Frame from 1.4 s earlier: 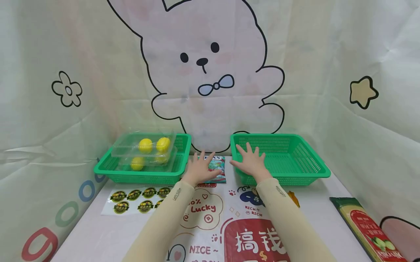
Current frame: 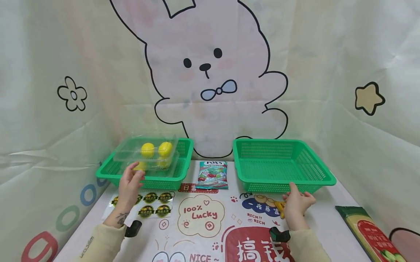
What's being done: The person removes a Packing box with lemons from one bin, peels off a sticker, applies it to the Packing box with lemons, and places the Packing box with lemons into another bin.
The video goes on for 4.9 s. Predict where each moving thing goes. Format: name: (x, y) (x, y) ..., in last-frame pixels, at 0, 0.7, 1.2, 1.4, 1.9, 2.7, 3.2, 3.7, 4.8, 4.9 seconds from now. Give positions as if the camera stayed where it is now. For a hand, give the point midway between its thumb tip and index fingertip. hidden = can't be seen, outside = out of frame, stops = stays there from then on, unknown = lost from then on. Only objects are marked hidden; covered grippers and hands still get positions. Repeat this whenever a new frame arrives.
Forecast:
clear plastic box with two lemons: (146, 148) (146, 148) (147, 148) (148, 147) (148, 147) (172, 145) (194, 157) (209, 169) (220, 217) (220, 220)
left hand: (142, 166) (109, 150) (113, 151) (114, 152) (114, 153) (141, 147) (164, 160) (177, 172) (190, 211) (191, 216)
right hand: (302, 188) (300, 182) (301, 183) (301, 182) (300, 181) (299, 181) (300, 182) (265, 172) (256, 207) (256, 211)

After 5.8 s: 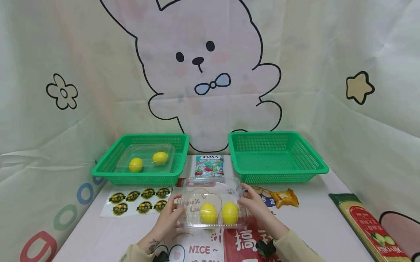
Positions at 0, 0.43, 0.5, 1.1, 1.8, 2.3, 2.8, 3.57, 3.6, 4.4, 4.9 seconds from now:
white sheet of round stickers: (136, 201) (136, 201) (136, 201) (136, 201) (138, 201) (141, 197) (162, 192) (180, 203) (181, 203) (139, 194) (141, 204)
round black and yellow sticker: (117, 197) (117, 197) (117, 197) (117, 197) (117, 197) (118, 190) (154, 183) hidden hidden (210, 204) (213, 204)
left hand: (186, 203) (186, 200) (186, 200) (145, 198) (117, 204) (116, 198) (151, 194) (203, 225) (203, 225) (112, 184) (103, 202)
right hand: (243, 193) (243, 190) (243, 190) (256, 197) (259, 204) (258, 205) (236, 208) (199, 220) (199, 220) (215, 216) (218, 213)

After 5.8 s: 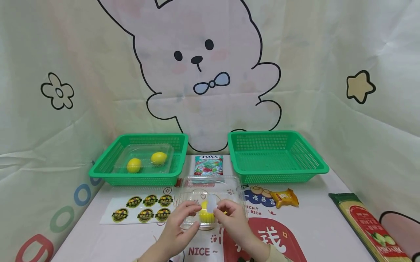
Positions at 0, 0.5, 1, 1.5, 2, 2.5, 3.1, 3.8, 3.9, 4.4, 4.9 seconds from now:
round black and yellow sticker: (211, 203) (205, 198) (204, 194) (211, 188) (209, 192) stops
left hand: (202, 217) (206, 204) (202, 196) (207, 198) (212, 204) (212, 205) (213, 203) (212, 205) (212, 206) (181, 200) (177, 207)
right hand: (215, 212) (212, 207) (214, 200) (216, 197) (215, 198) (216, 197) (216, 199) (216, 204) (217, 204) (245, 188) (247, 199)

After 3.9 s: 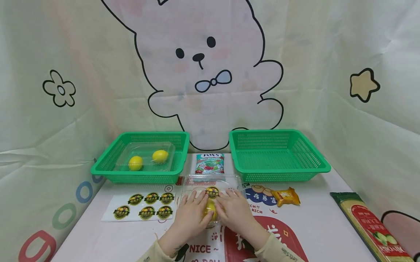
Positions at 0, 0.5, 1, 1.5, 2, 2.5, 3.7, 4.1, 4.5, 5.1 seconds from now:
clear plastic box with two lemons: (212, 200) (212, 200) (213, 201) (212, 202) (208, 197) (216, 181) (225, 198) (230, 193) (237, 176) (258, 146)
round black and yellow sticker: (212, 192) (212, 192) (212, 192) (211, 193) (208, 187) (216, 171) (221, 185) (226, 182) (237, 166) (258, 135)
left hand: (213, 204) (182, 198) (179, 205) (178, 208) (173, 196) (190, 191) (200, 193) (205, 187) (210, 171) (233, 170)
right hand: (218, 203) (246, 187) (249, 198) (246, 201) (243, 198) (245, 192) (256, 193) (259, 196) (269, 182) (285, 152)

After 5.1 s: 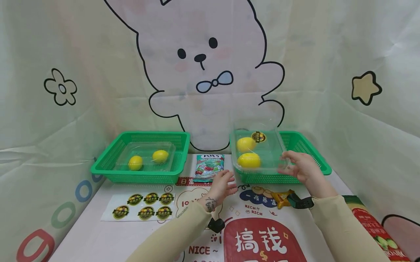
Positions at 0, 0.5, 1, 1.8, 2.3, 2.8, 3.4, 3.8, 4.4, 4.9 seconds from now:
round black and yellow sticker: (259, 137) (265, 133) (258, 141) (255, 142) hidden hidden (259, 149) stops
left hand: (233, 171) (241, 168) (241, 168) (241, 168) (241, 168) (240, 168) (232, 176) (211, 181) (169, 166) (141, 147)
right hand: (286, 154) (290, 146) (283, 148) (281, 150) unknown

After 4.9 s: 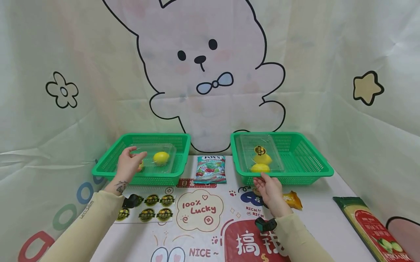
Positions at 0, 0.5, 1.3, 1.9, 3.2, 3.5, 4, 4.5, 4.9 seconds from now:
clear plastic box with two lemons: (147, 158) (147, 158) (149, 158) (150, 157) (153, 152) (153, 145) (158, 140) (181, 145) (195, 161)
left hand: (142, 149) (130, 146) (130, 149) (131, 151) (125, 154) (119, 150) (131, 143) (150, 150) (162, 166)

